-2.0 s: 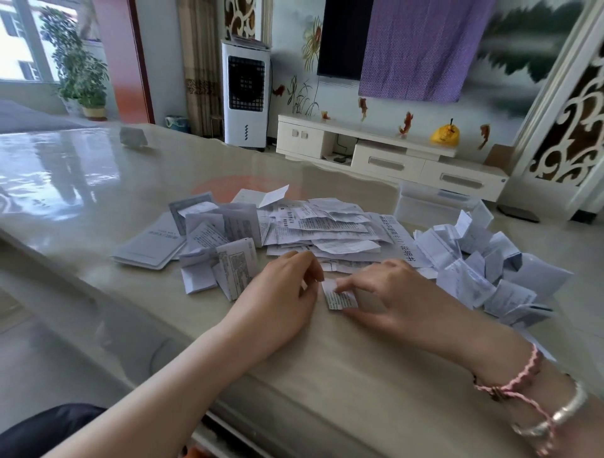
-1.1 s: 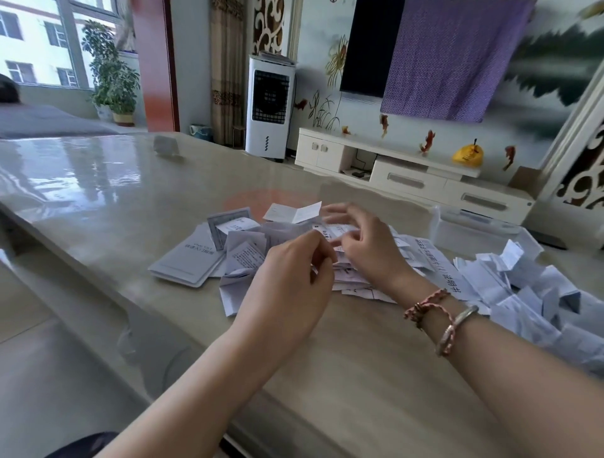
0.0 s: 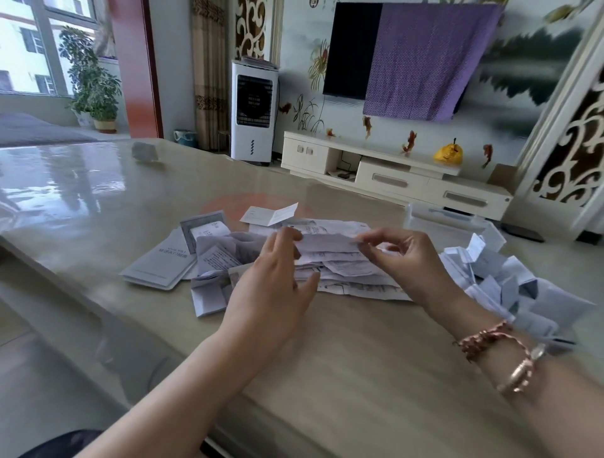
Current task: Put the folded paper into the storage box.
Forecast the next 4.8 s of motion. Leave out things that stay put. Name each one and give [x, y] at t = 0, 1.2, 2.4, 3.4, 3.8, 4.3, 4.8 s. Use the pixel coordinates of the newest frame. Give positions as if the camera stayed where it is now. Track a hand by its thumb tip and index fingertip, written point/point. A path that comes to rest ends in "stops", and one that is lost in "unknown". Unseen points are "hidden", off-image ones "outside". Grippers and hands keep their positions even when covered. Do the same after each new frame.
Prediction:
white paper slip with blank back: [327, 245] [361, 310] [357, 301] [360, 303] [362, 306] [354, 309] [353, 314]
left hand: [317, 269]/[305, 238] [342, 300]/[344, 276] [346, 294]/[334, 296] [310, 304]/[332, 276] [320, 297]/[338, 287] [339, 304]/[351, 294] [348, 308]/[342, 294]
right hand: [355, 244]/[352, 241] [370, 300]/[383, 286] [365, 296]/[385, 310] [384, 305]/[377, 284] [382, 314]/[364, 301] [349, 308]/[373, 314] [343, 315]/[364, 297]

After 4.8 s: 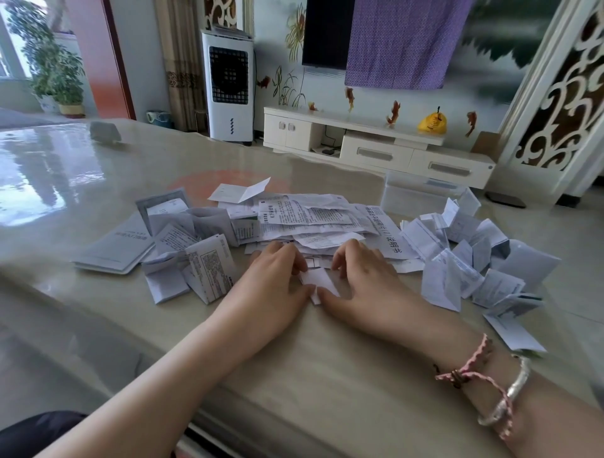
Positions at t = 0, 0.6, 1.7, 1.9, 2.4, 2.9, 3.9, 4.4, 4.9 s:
white paper slip with blank back: [320, 284] [319, 287] hidden hidden hidden hidden [388, 227] stops
thin printed paper leaflet: hidden [327, 214] [327, 214] [325, 213] [308, 208] [326, 244] [328, 275] [329, 277] [335, 276]
left hand: [315, 279]/[308, 265] [293, 265]/[306, 259] [303, 233]/[315, 216] [291, 234]/[305, 214] [302, 234]/[301, 203] [308, 256]/[300, 266] [324, 271]/[316, 253] [318, 265]/[322, 260] [328, 279]/[324, 264]
right hand: [310, 286]/[332, 266] [324, 299]/[311, 280] [375, 221]/[359, 214] [338, 210]/[325, 203] [336, 209]/[319, 209] [345, 268]/[355, 243] [334, 262]/[341, 249] [333, 256]/[341, 246] [356, 273]/[358, 253]

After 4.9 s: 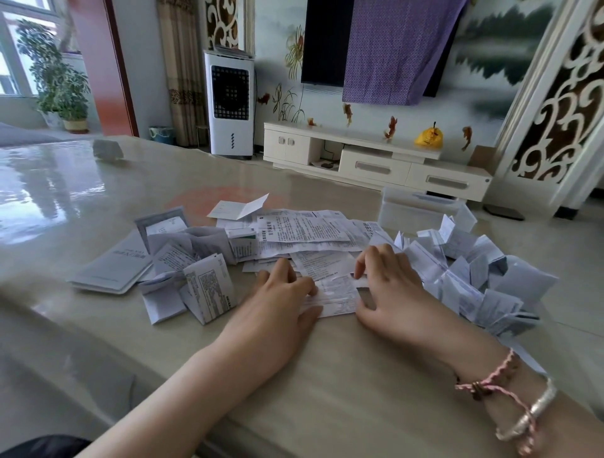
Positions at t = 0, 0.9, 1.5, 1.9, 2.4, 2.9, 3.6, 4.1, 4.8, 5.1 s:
thin printed paper leaflet: [332, 296] [330, 292] [323, 289] [322, 288] [326, 288] [321, 288] [319, 288] [317, 301] [306, 295] [306, 299]
left hand: [325, 299]/[321, 283] [323, 293]/[311, 294] [308, 280]/[288, 284] [305, 278]/[284, 275] [303, 279]/[285, 280] [308, 281]/[293, 269] [312, 284]/[292, 278] [309, 290]/[298, 285] [301, 298]/[300, 279] [307, 294]/[297, 280]
right hand: [354, 292]/[356, 272] [345, 289]/[338, 291] [326, 273]/[338, 270] [325, 270]/[341, 270] [333, 281]/[354, 260] [333, 292]/[327, 289] [338, 294]/[330, 296] [341, 301]/[324, 302] [303, 289]/[305, 282] [299, 296]/[300, 284]

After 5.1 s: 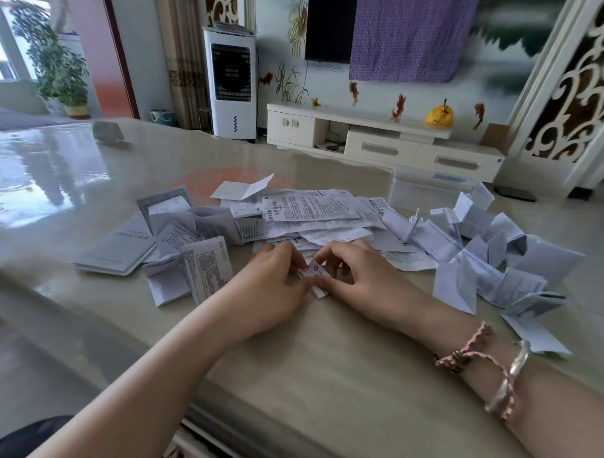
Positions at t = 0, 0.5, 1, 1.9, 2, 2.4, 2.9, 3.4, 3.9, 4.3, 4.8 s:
thin printed paper leaflet: [315, 279] [313, 273] [323, 284] [383, 228] [404, 228] hidden hidden hidden hidden hidden hidden
printed instruction sheet with bold heading: [309, 207] [309, 207] [309, 207] [309, 207] [309, 207] [309, 207] [299, 205] [319, 218] [354, 196] [355, 252] [335, 258]
left hand: [316, 274]/[306, 260] [328, 288]/[309, 264] [316, 271]/[310, 265] [298, 246]/[315, 240] [312, 245]/[325, 241] [317, 242]/[336, 241] [288, 248]/[307, 238] [301, 246]/[297, 230] [345, 257]/[289, 196] [314, 254]/[297, 216] [314, 235]/[302, 246]
right hand: [309, 277]/[309, 264] [305, 277]/[312, 254] [315, 284]/[338, 263] [395, 234]/[390, 228] [419, 231]/[409, 233] [429, 244]/[410, 241] [309, 217]/[302, 186] [341, 210]/[332, 207] [382, 201]/[382, 198] [360, 242]/[371, 196] [365, 289]/[348, 280]

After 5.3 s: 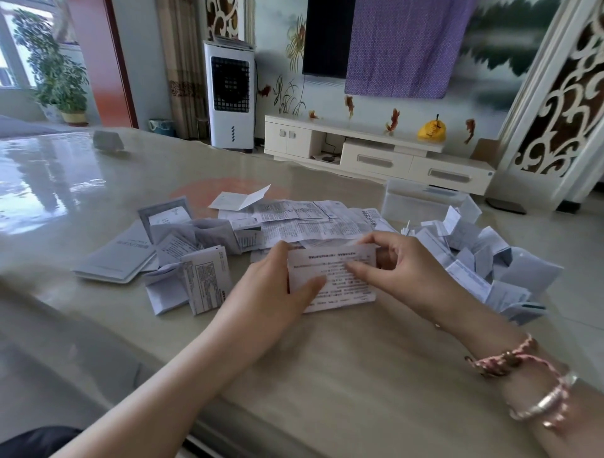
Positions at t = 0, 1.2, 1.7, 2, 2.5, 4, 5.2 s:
printed instruction sheet with bold heading: [332, 278] [329, 285] [332, 290] [328, 290] [319, 288] [331, 295] [341, 299]
left hand: [334, 272]/[306, 263] [323, 285]/[315, 275] [321, 292]/[315, 274] [304, 298]/[315, 268] [291, 287]/[315, 278] [308, 277]/[304, 273] [331, 286]/[314, 277]
right hand: [343, 265]/[347, 257] [315, 284]/[333, 242] [361, 295]/[347, 264] [360, 298]/[336, 270] [346, 302]/[319, 294] [338, 280]/[350, 282] [365, 298]/[359, 270]

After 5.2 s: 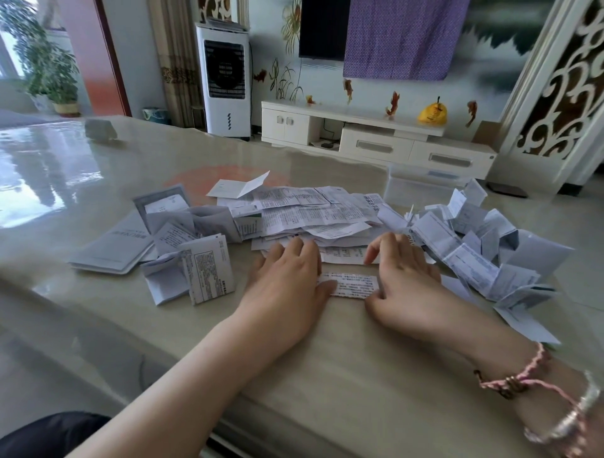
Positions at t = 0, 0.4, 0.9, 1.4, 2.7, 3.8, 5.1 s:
printed instruction sheet with bold heading: [346, 285] [342, 285] [341, 287] [333, 279] [333, 291] [403, 241] hidden
creased printed paper sheet: [311, 218] [311, 218] [311, 218] [311, 218] [311, 218] [311, 218] [346, 281]
left hand: [336, 272]/[318, 264] [285, 294]/[323, 266] [325, 279]/[322, 270] [326, 282]/[317, 276] [317, 274]/[322, 273] [308, 230]/[318, 227] [311, 272]/[314, 231]
right hand: [370, 284]/[364, 255] [371, 285]/[357, 256] [355, 291]/[332, 273] [329, 268]/[338, 266] [334, 294]/[329, 273] [418, 220]/[407, 225] [367, 284]/[360, 275]

